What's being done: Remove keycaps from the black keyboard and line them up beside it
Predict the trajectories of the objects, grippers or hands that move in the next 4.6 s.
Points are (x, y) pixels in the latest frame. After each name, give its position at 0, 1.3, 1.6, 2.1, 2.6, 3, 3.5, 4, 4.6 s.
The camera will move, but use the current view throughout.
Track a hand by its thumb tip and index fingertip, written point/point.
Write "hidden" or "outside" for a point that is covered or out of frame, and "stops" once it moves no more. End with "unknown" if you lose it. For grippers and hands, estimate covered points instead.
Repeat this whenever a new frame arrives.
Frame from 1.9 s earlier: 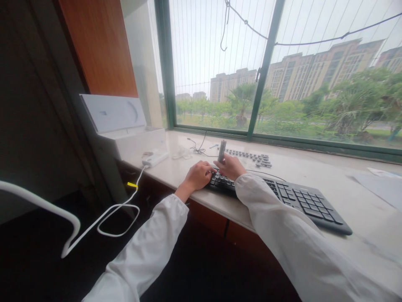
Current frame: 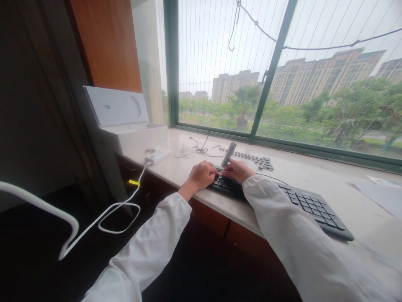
right hand: (221, 175)/(225, 169) (222, 174)/(222, 167) (222, 174)/(221, 168) (220, 168)/(222, 168) (220, 166)/(222, 164) (220, 164)/(223, 163) (220, 163)/(223, 163) (221, 164)/(224, 163) (218, 166)/(221, 165)

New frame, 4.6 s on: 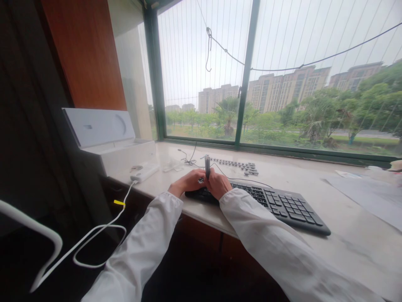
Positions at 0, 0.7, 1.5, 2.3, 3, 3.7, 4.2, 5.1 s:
gray keycap puller tool: (207, 167) (215, 166) (219, 161) (218, 164) (213, 164) (211, 165) (209, 167) (221, 157)
left hand: (206, 183)/(209, 184) (210, 186)/(212, 184) (210, 186)/(209, 184) (210, 185)/(209, 183) (209, 184)/(208, 184) (207, 183)/(208, 184) (206, 184)/(205, 186) (206, 179)/(209, 175)
right hand: (205, 177)/(209, 176) (209, 173)/(213, 173) (214, 170)/(215, 171) (213, 173)/(216, 174) (208, 174)/(211, 173) (207, 175)/(210, 173) (205, 177)/(209, 175) (215, 167)/(216, 169)

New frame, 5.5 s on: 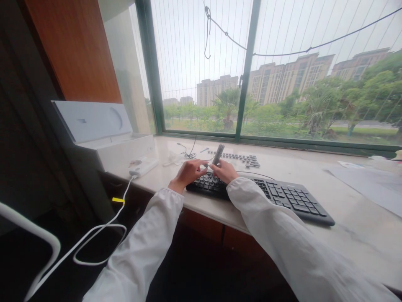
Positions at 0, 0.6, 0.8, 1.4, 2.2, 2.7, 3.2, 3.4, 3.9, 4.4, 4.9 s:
gray keycap puller tool: (217, 156) (214, 160) (215, 158) (218, 151) (241, 149) (240, 149) (240, 150) (239, 149) (233, 150) (226, 153) (219, 158)
small black keycap: (203, 167) (198, 164) (199, 162) (211, 150) hidden hidden hidden (222, 152) (222, 152) hidden hidden
left hand: (206, 169)/(209, 164) (202, 164)/(202, 161) (202, 162)/(201, 159) (212, 153)/(206, 150) (217, 154)/(216, 153) (218, 155)/(218, 154) (216, 155)/(217, 153) (215, 152)/(216, 151) (210, 154)/(208, 156) (207, 174)/(209, 174) (201, 178)/(207, 177)
right hand: (211, 166)/(212, 167) (208, 167)/(209, 168) (209, 162)/(209, 167) (226, 157)/(225, 158) (242, 154)/(244, 159) (241, 156)/(244, 159) (241, 156)/(244, 159) (241, 155)/(243, 158) (232, 151)/(235, 155) (218, 159)/(219, 161) (211, 163)/(212, 167)

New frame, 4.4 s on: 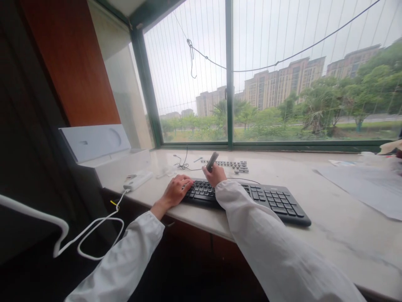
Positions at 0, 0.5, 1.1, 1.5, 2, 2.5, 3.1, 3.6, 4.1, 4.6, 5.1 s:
gray keycap puller tool: (212, 162) (205, 166) (203, 166) (199, 165) (191, 168) (203, 165) (199, 167) (201, 167) (195, 167) stops
right hand: (204, 168)/(206, 170) (197, 172)/(200, 176) (197, 173)/(198, 176) (193, 173)/(196, 173) (187, 177)/(189, 173) (195, 172)/(197, 176) (189, 183)/(195, 179) (195, 185)/(197, 182) (193, 185)/(197, 183) (193, 186)/(195, 183) (189, 178)/(194, 178)

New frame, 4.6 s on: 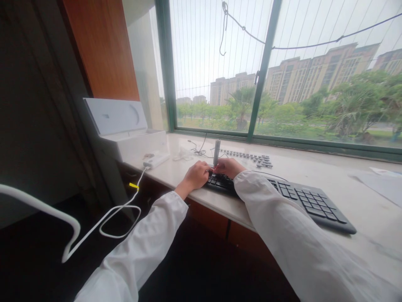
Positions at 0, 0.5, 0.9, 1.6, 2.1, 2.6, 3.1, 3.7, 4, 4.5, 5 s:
left hand: (206, 171)/(213, 172) (206, 171)/(214, 172) (207, 172)/(212, 173) (213, 172)/(212, 171) stops
right hand: (213, 172)/(215, 170) (210, 164)/(214, 165) stops

